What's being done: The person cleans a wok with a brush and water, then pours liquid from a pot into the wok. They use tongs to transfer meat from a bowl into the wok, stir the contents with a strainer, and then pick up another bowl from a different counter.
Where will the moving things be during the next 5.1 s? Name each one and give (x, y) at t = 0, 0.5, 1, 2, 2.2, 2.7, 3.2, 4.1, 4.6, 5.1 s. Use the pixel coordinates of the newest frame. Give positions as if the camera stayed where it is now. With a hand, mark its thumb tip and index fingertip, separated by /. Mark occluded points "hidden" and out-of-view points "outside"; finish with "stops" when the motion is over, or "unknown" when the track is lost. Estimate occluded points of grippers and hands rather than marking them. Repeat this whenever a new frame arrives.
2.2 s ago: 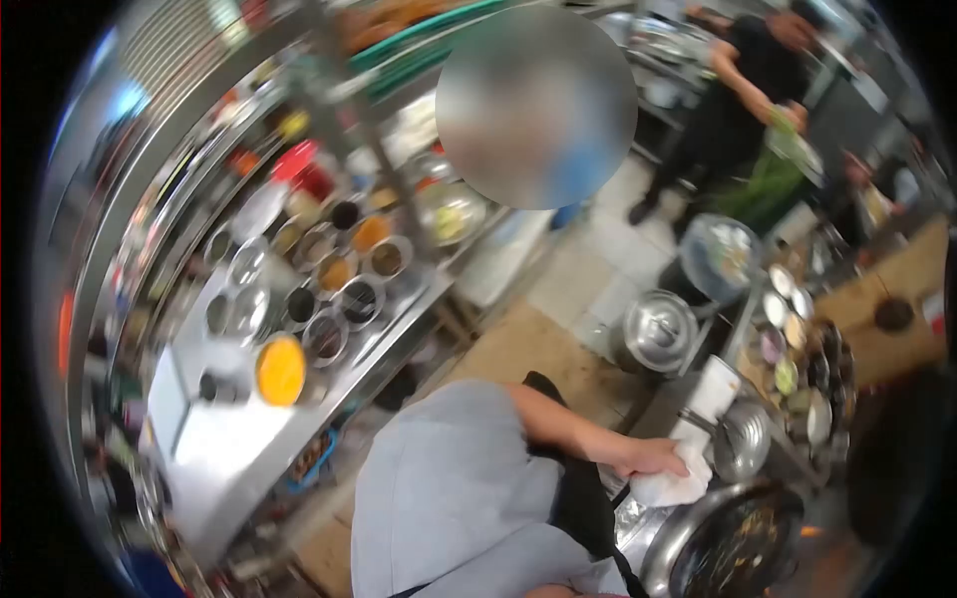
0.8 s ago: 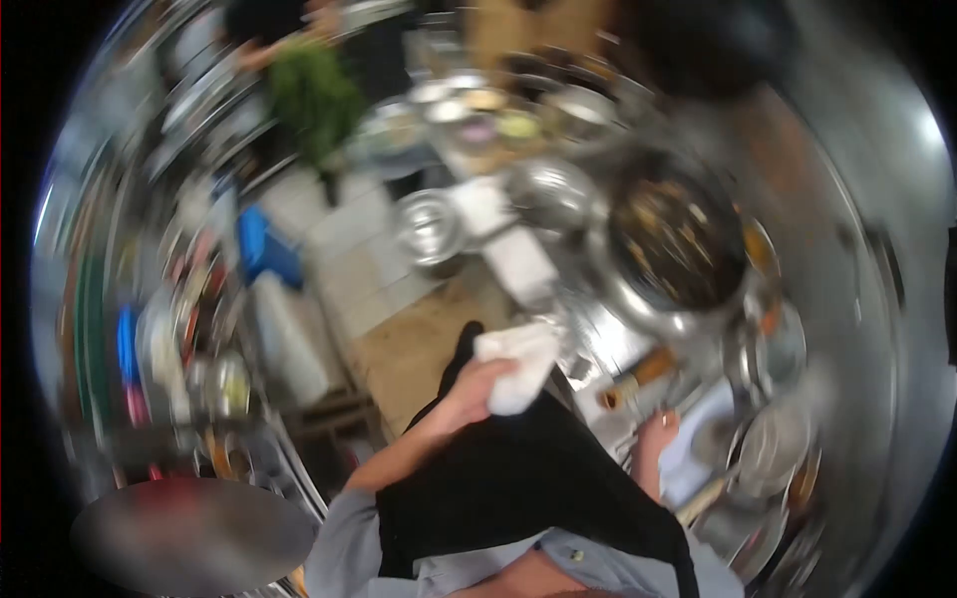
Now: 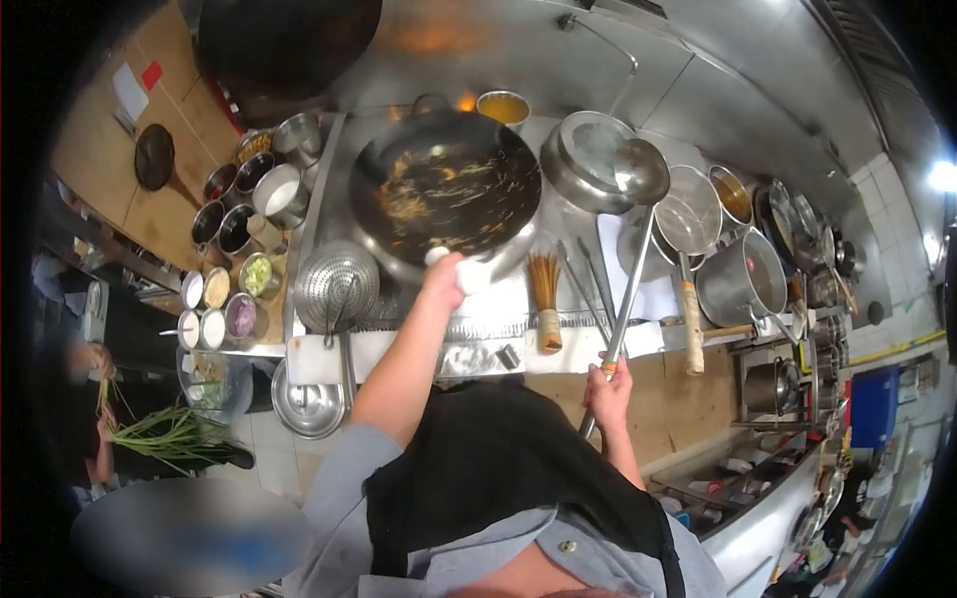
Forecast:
black wok: (446, 187) (394, 252) (321, 281) (341, 252) (380, 225) (440, 194) stops
white cloth: (465, 272) (383, 396) (367, 425) (357, 388) (388, 350) (439, 284) (396, 350) (433, 327) (459, 306) (463, 342)
long steel ladle: (631, 277) (636, 257) (543, 136) (629, 196) (626, 195) (649, 178) (595, 246) (624, 170) (570, 226) (556, 250)
left hand: (461, 254)/(464, 254) (379, 375)/(385, 365) (354, 409)/(346, 395) (350, 368)/(350, 353) (382, 333)/(381, 319) (435, 268)/(439, 267) (380, 332)/(397, 325) (412, 301)/(435, 300) (447, 283)/(460, 285) (470, 341)/(464, 322)
right hand: (593, 368)/(600, 356) (619, 346)/(622, 337) (567, 183)/(570, 178) (624, 246)/(628, 237) (625, 200)/(629, 204) (686, 201)/(670, 195) (654, 327)/(635, 305) (646, 175)/(641, 175) (616, 270)/(593, 261) (568, 316)/(577, 283)

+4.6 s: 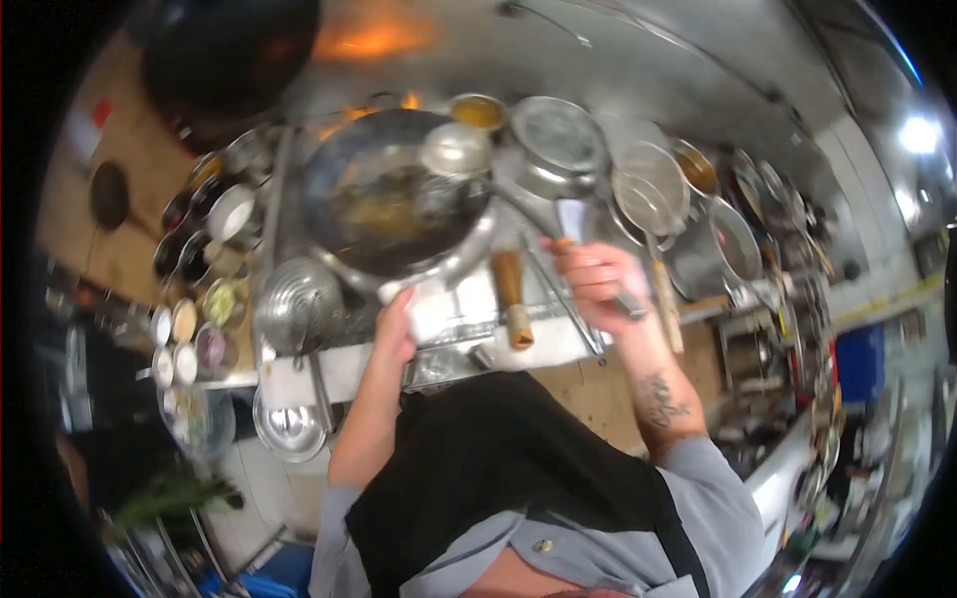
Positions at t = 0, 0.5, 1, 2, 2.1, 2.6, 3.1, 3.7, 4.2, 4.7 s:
white cloth: (425, 309) (433, 346) (443, 351) (428, 331) (417, 312) (407, 285) (391, 353) (419, 348) (402, 364) (393, 363)
long steel ladle: (526, 214) (517, 241) (445, 236) (566, 215) (574, 224) (501, 244) (544, 257) (588, 168) (568, 158) (466, 211)
left hand: (410, 288)/(424, 288) (440, 344)/(433, 325) (449, 359)/(428, 325) (405, 318)/(429, 312) (392, 296)/(414, 290) (403, 261)/(410, 260) (369, 343)/(390, 336) (412, 347)/(413, 333) (396, 364)/(398, 347) (384, 362)/(386, 347)
right hand: (579, 255)/(554, 247) (537, 308)/(543, 273) (500, 272)/(481, 264) (571, 322)/(576, 291) (577, 335)/(584, 303) (551, 343)/(548, 307) (552, 349)/(561, 322) (574, 198)/(573, 197) (610, 171)/(597, 167) (530, 259)/(503, 250)

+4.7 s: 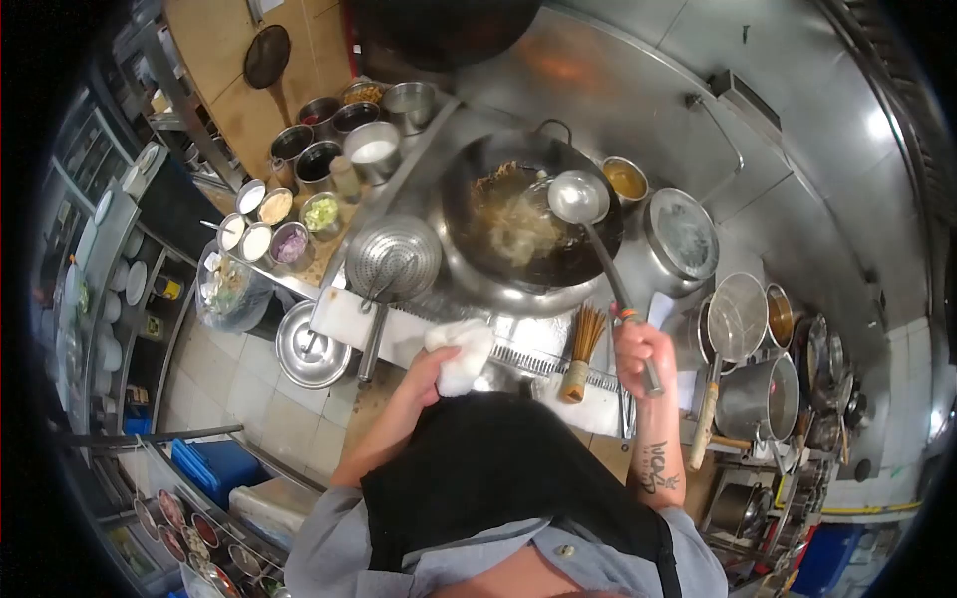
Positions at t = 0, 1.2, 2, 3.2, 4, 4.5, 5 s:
white cloth: (462, 354) (518, 302) stops
long steel ladle: (606, 265) (537, 276) stops
bamboo wok brush: (582, 354) (618, 336) (527, 251) (508, 237) (516, 201) (527, 207) (552, 228)
left hand: (457, 350)/(462, 338) (515, 274)/(524, 282) (518, 280)/(502, 272) stops
right hand: (636, 330)/(617, 312) (592, 370)/(618, 350) (530, 239)/(533, 234) (525, 237)/(525, 233) (524, 218)/(524, 210) (534, 226)/(538, 221) (566, 239)/(568, 231)

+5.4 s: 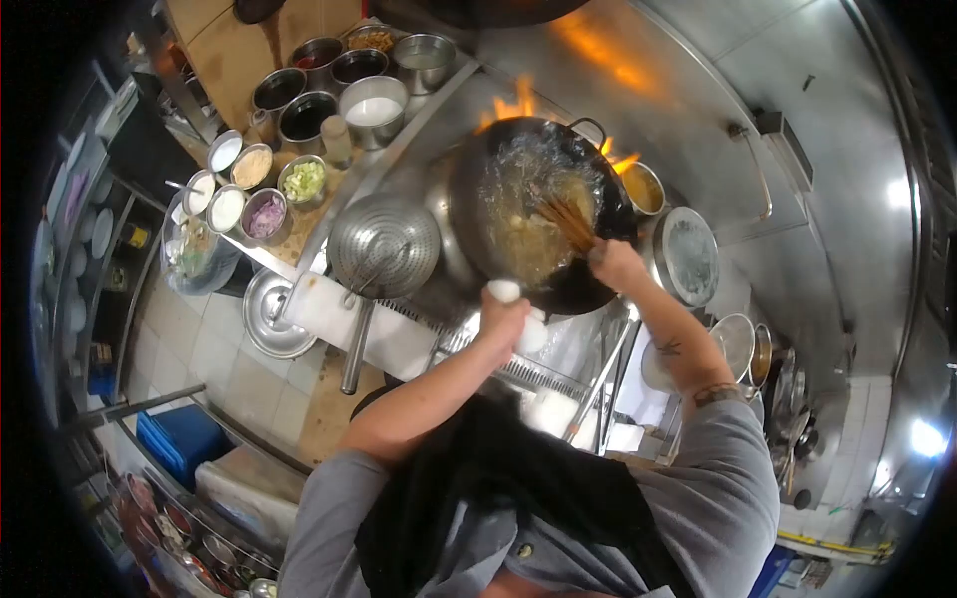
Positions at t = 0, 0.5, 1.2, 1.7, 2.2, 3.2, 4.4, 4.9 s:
black wok: (543, 215) (593, 219) (626, 263) (644, 306) (634, 322) (649, 290) (574, 243) (565, 244)
white cloth: (525, 324) (524, 326) (517, 321) (461, 352) (451, 375) (467, 355) (405, 345) (391, 342)
long steel ladle: (606, 369) (606, 369) (606, 369) (606, 369) (606, 369) (606, 369) (666, 375) (665, 376)
bamboo wok brush: (576, 232) (542, 190) (659, 254) (620, 399) (533, 314) (492, 312) (566, 381) (566, 381)
left hand: (529, 306)/(511, 286) (527, 308)/(509, 288) (523, 301)/(524, 301) (470, 329)/(471, 325) (464, 361)/(458, 334) (479, 344)/(484, 295) (411, 323)/(427, 332) (400, 319)/(414, 326)
right hand: (595, 252)/(596, 244) (548, 216)/(551, 214) (660, 300)/(672, 293) (609, 441)/(617, 427) (562, 392)/(574, 355) (549, 364)/(539, 345) (577, 440)/(584, 431) (575, 439)/(590, 427)

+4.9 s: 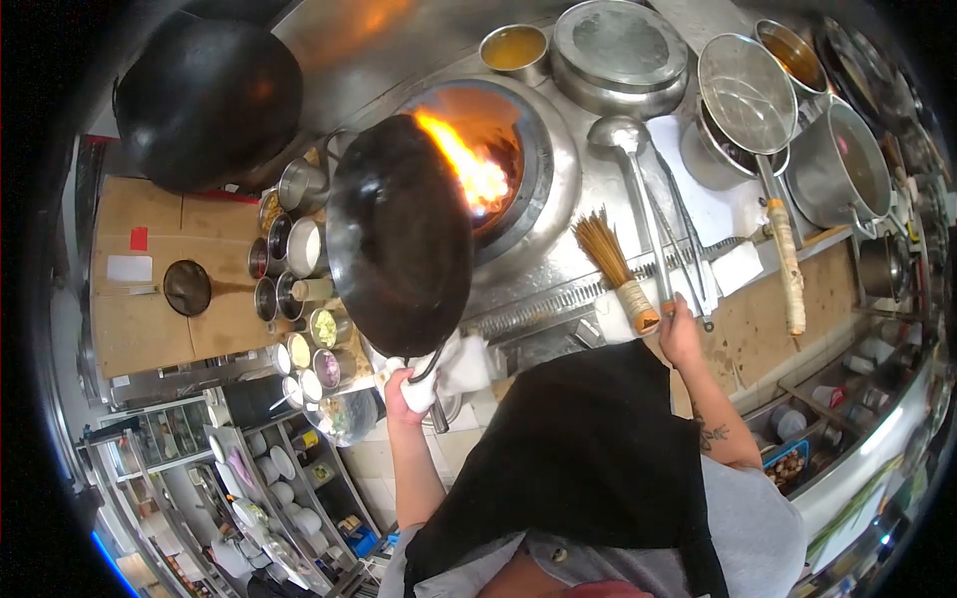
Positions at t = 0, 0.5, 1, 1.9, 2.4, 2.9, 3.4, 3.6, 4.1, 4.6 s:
black wok: (399, 236) (413, 236) (422, 203) (338, 286) (338, 286) (338, 286) (338, 286) (338, 286) (338, 286) (390, 254)
white cloth: (416, 387) (427, 374) (478, 298) (456, 370) (455, 379) (455, 400) (469, 376) (467, 380) (470, 367) (495, 273)
long steel ladle: (646, 212) (673, 165) (664, 93) (595, 262) (645, 72) (632, 72) (570, 192) (554, 238) (630, 215) (632, 249)
left hand: (406, 369)/(426, 361) (419, 356)/(432, 350) (463, 281)/(467, 275) (439, 366)/(448, 353) (443, 376)/(447, 363) (444, 398)/(446, 381) (457, 375)/(462, 358) (455, 378)/(460, 361) (455, 366)/(461, 349) (474, 263)/(480, 259)
right hand: (669, 321)/(677, 295) (669, 275)/(673, 266) (665, 128)/(670, 130) (694, 382)/(662, 341) (668, 164)/(668, 149) (653, 65)/(647, 70) (682, 235)/(618, 230) (656, 312)/(614, 283) (668, 321)/(679, 290) (628, 295)/(636, 276)

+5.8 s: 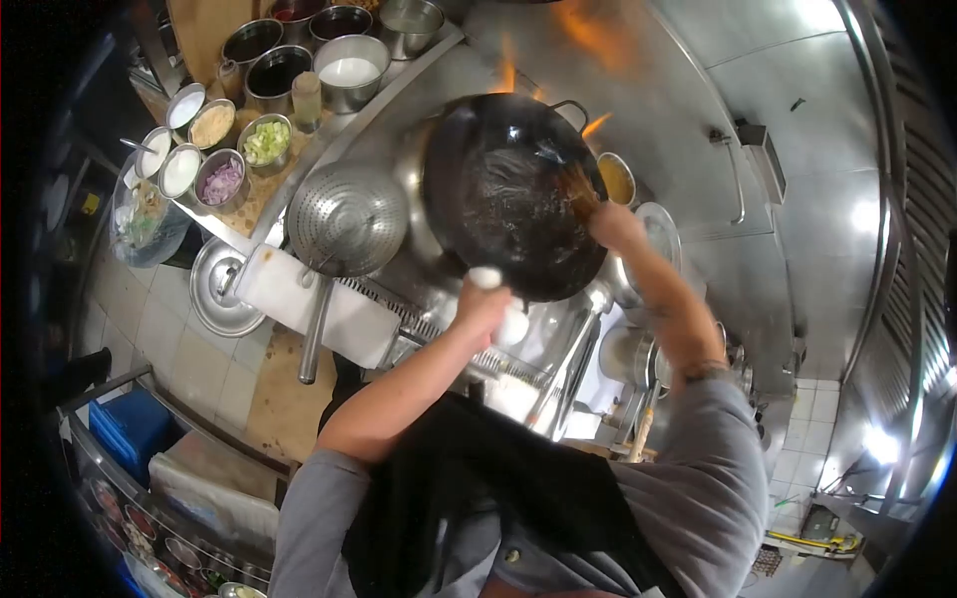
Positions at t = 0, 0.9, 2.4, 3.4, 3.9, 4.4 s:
black wok: (517, 197) (541, 198) (620, 313) (619, 325) (598, 325) (585, 321)
white cloth: (505, 315) (500, 313) (420, 377) (427, 372) (473, 322) (472, 320)
bamboo wok brush: (583, 199) (562, 158) (581, 348) (680, 307) (559, 386) (563, 404)
left hand: (509, 295)/(497, 274) (504, 292)/(492, 272) (436, 353)/(431, 325) (439, 349)/(434, 325) (473, 330)/(479, 306) (504, 318)/(493, 312)
right hand: (594, 232)/(598, 229) (537, 189)/(548, 176) (542, 386)/(549, 347) (643, 315)/(646, 312) (512, 390)/(528, 376) (511, 411)/(522, 399)

